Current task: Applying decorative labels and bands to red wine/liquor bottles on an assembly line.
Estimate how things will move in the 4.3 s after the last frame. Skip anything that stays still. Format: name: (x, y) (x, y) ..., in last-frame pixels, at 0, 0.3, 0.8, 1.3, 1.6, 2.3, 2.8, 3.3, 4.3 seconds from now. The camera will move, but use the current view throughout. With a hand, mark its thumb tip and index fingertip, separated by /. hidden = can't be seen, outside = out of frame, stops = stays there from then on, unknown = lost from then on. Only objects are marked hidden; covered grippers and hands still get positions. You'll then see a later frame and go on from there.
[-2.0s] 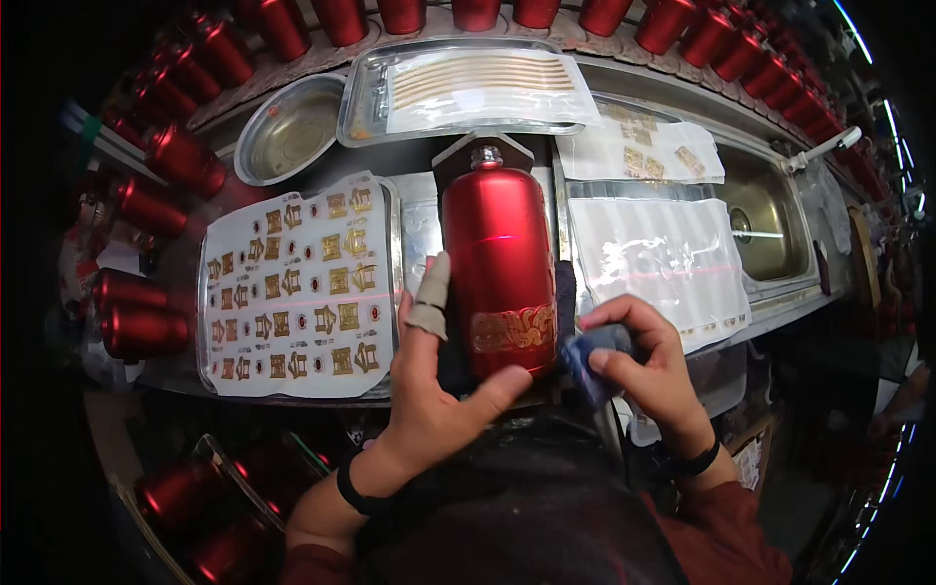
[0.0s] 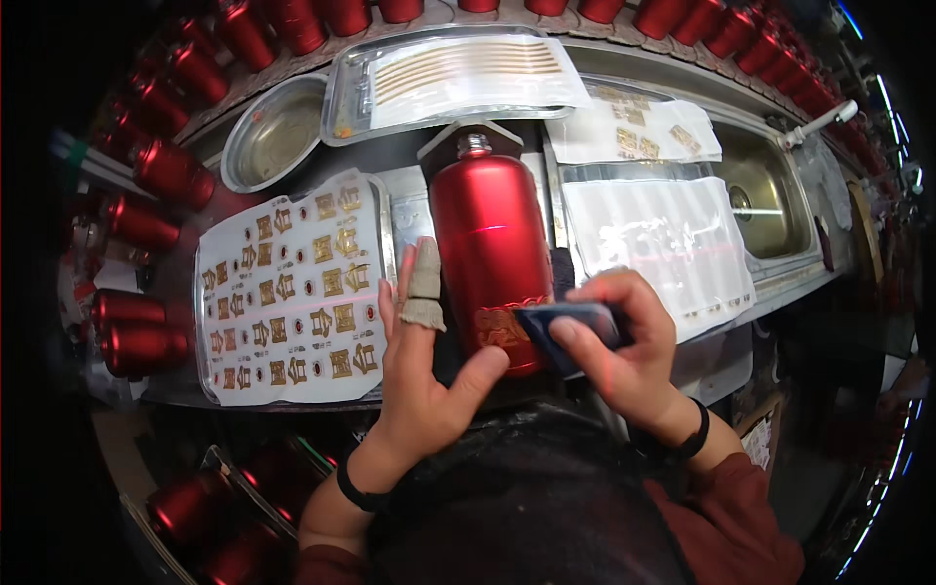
blue squeegee card: (563, 331) (602, 293) (597, 317) (591, 341) (588, 355) (587, 311) (583, 311) (583, 313) (538, 386)
left hand: (507, 357)/(441, 250) (533, 357)/(503, 244) (484, 318)/(428, 249) (502, 336)/(436, 253) (505, 335)/(438, 249) (516, 372)/(438, 256) (503, 367)/(436, 263) (499, 361)/(422, 253) (488, 362)/(487, 294)
right hand: (581, 302)/(595, 277) (591, 289)/(599, 269) (536, 302)/(557, 294) (534, 324)/(558, 298) (545, 312)/(558, 298) (572, 316)/(580, 281) (579, 297)/(586, 278) (581, 297)/(591, 276) (570, 396)/(561, 387)

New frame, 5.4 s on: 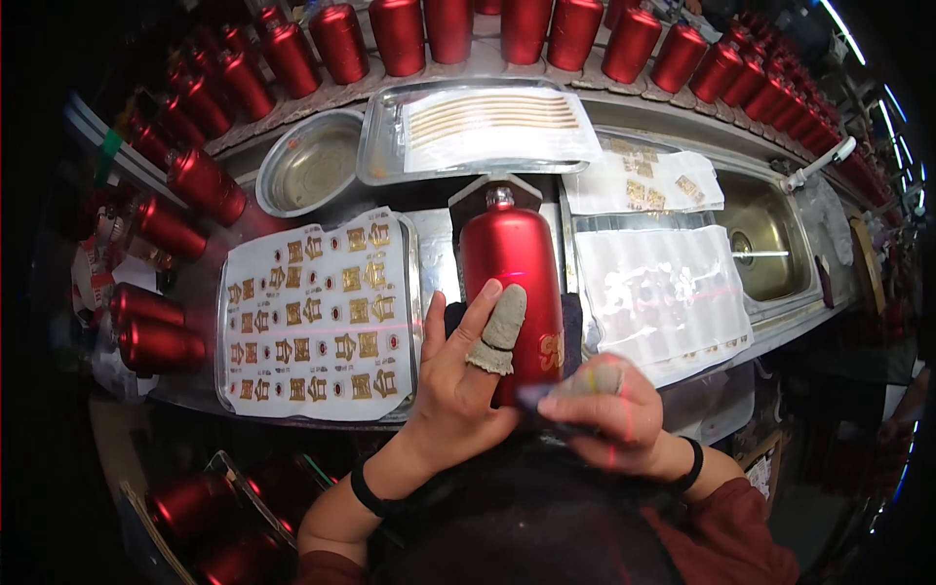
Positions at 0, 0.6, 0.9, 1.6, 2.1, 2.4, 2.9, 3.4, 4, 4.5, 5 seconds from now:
blue squeegee card: (538, 398) (623, 186) (605, 173) (627, 258) (676, 395) hidden hidden hidden hidden hidden hidden
thin gold band strip: hidden hidden (496, 135) (573, 170) (619, 359) (563, 429) (534, 394) (544, 391) (545, 387) (538, 391) (534, 386)
left hand: (521, 383)/(520, 298) (514, 404)/(444, 274) (467, 367)/(397, 263) (557, 145)/(562, 119) (562, 390)/(601, 336) (540, 423)/(574, 373) (491, 402)/(466, 342) (507, 390)/(460, 312) (513, 390)/(462, 310) (518, 391)/(469, 315) (499, 433)/(497, 377)
right hand: (561, 407)/(558, 399) (601, 131)/(614, 146) (578, 134)/(592, 143) (593, 175)/(608, 180) (668, 335)/(659, 324) (579, 426)/(577, 409) (578, 390)/(583, 387) (586, 384)/(588, 386) (576, 377)/(586, 380) (548, 389)/(581, 375) (548, 386)/(579, 375)

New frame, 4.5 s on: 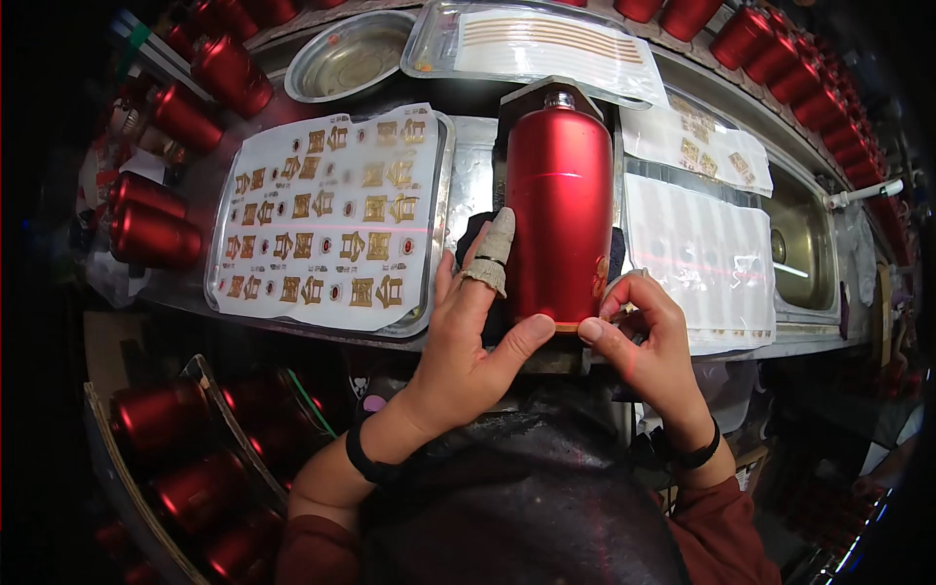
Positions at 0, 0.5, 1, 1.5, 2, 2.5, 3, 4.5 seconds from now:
thin gold band strip: (566, 326) (560, 322) (545, 320) (568, 320) (555, 323) (548, 325) hidden (545, 326)
left hand: (546, 321)/(506, 223) (515, 367)/(525, 299) (507, 360)/(508, 310) (531, 358)/(558, 319) (552, 326)/(553, 242) (501, 353)/(508, 312) (564, 329)/(601, 298) (495, 347)/(487, 287)
right hand: (577, 328)/(613, 321) (577, 324)/(611, 320) (579, 318)/(613, 320) (605, 313)/(608, 318) (595, 321)/(597, 327) (600, 330)/(607, 337) (605, 324)/(607, 324) (602, 335)/(606, 334)

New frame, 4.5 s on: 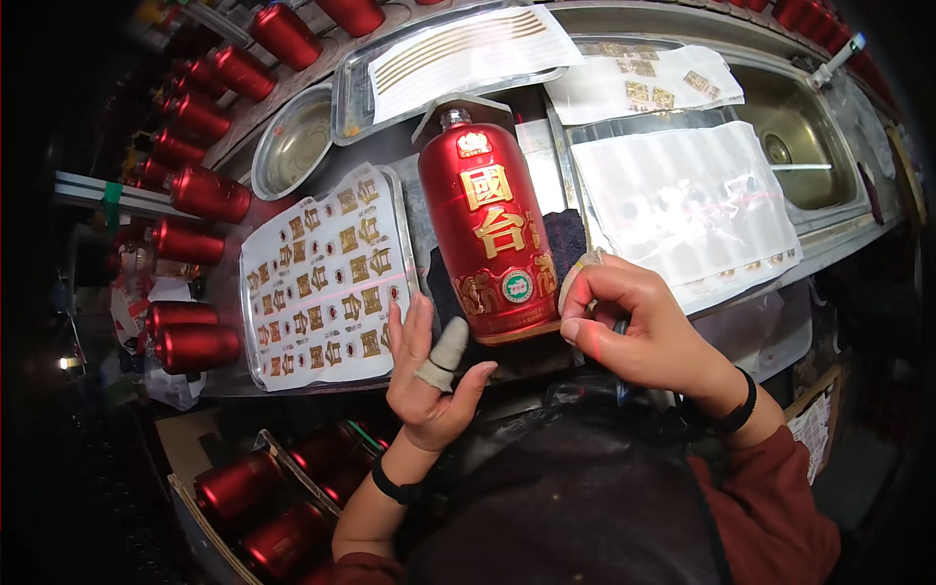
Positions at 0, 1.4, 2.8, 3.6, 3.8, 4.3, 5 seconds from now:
thin gold band strip: (519, 333) (526, 331) (561, 327) (535, 330) (527, 331) (528, 332) (515, 335)
left hand: (491, 362)/(456, 314) (493, 364)/(485, 329) (543, 329)/(548, 284) (528, 343)/(543, 311) (526, 329)/(502, 272) (498, 358)/(498, 330) (526, 332)/(468, 265)

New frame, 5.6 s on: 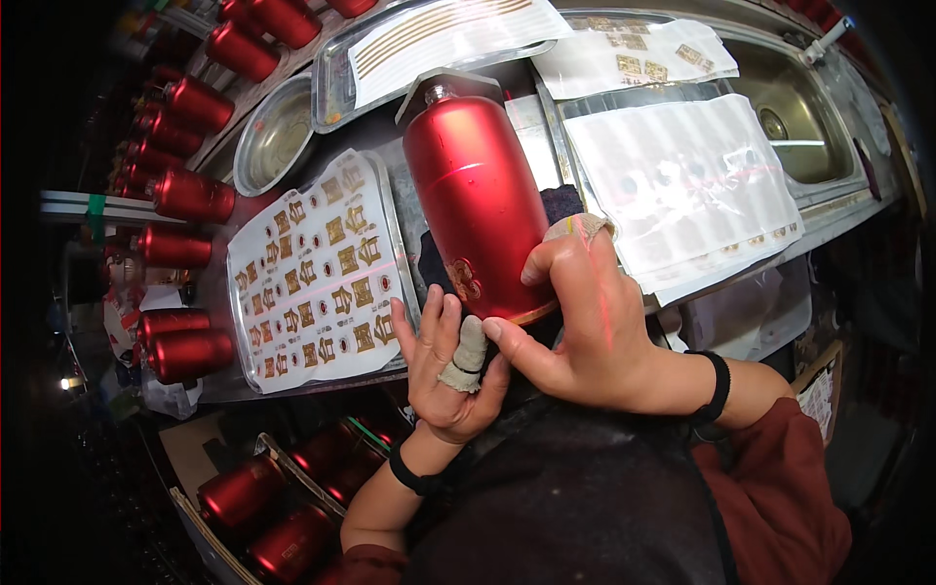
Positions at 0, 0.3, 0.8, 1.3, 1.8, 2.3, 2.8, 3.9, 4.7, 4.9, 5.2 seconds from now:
blue squeegee card: hidden hidden hidden hidden hidden (662, 83) (636, 69) (647, 105) (678, 90) (706, 107) (718, 181)
thin gold band strip: (529, 314) (533, 313) (531, 313) (529, 313) (519, 321) (519, 324) (527, 334) (525, 324) stops
square gold character decal: hidden hidden hidden hidden hidden hidden hidden (602, 71) (615, 60) (599, 71) (560, 152)
square gold character decal: hidden hidden hidden hidden hidden hidden hidden hidden (614, 46) (586, 38) (553, 77)
left hand: (500, 350)/(477, 310) (502, 351)/(488, 311) (515, 343)/(520, 309) (501, 337)/(455, 262) (530, 324)/(447, 241) (522, 325)/(438, 247) (531, 335)/(477, 257) (522, 325)/(475, 247) (517, 334)/(447, 242) (441, 266)/(368, 183) (525, 142)/(483, 53)
right hand: (505, 320)/(533, 267) (510, 317)/(536, 267) (561, 300)/(548, 273) (575, 364)/(539, 342) (612, 307)/(601, 286) (633, 40)/(633, 38) (612, 33)/(620, 31) (614, 67)/(612, 54) (620, 41)/(623, 42) (622, 48)/(618, 51) (601, 109)/(591, 100)

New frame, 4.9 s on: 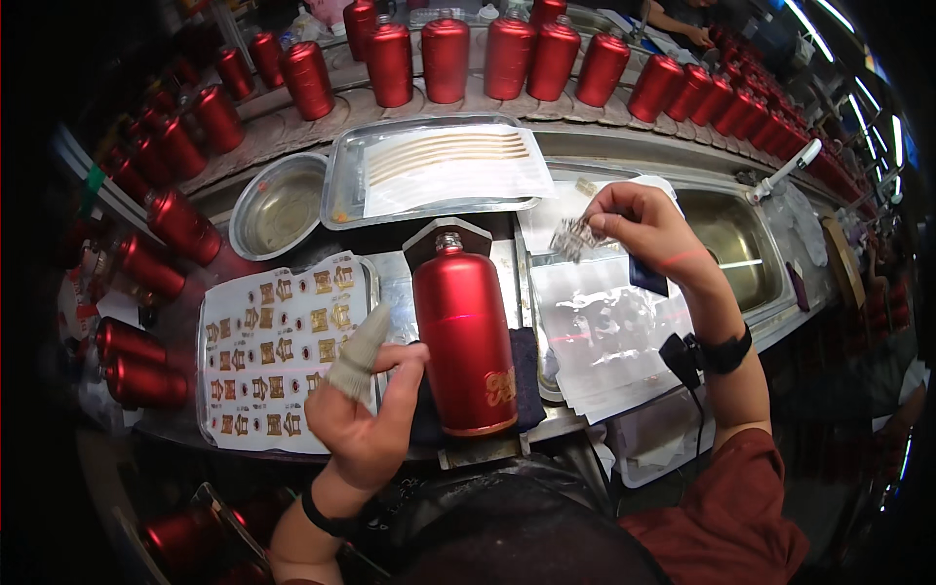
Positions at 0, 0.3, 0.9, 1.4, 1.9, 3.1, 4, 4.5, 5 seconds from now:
blue squeegee card: (648, 275) (641, 348) (629, 337) (597, 235) (617, 250) hidden hidden hidden hidden
square gold character decal: (572, 238) (540, 320) (470, 298) (368, 309) (444, 306) (480, 321) (468, 330) stops
square gold character decal: (576, 235) (562, 306) (578, 274) (560, 213) stops
left hand: (436, 383)/(390, 307) (518, 309)/(503, 232) (434, 279)/(406, 228) (351, 320)/(320, 272) (430, 343)/(426, 311) (451, 302)/(438, 279) (443, 338)/(414, 283) (462, 354)/(418, 287) (460, 349)/(428, 296)
right hand: (595, 222)/(590, 223) (574, 295)/(567, 286) (601, 263)/(596, 251) (566, 204)/(571, 195) (597, 195)/(600, 197) (496, 321)/(499, 282) (484, 347)/(501, 290) (479, 363)/(502, 289) (479, 349)/(499, 288)

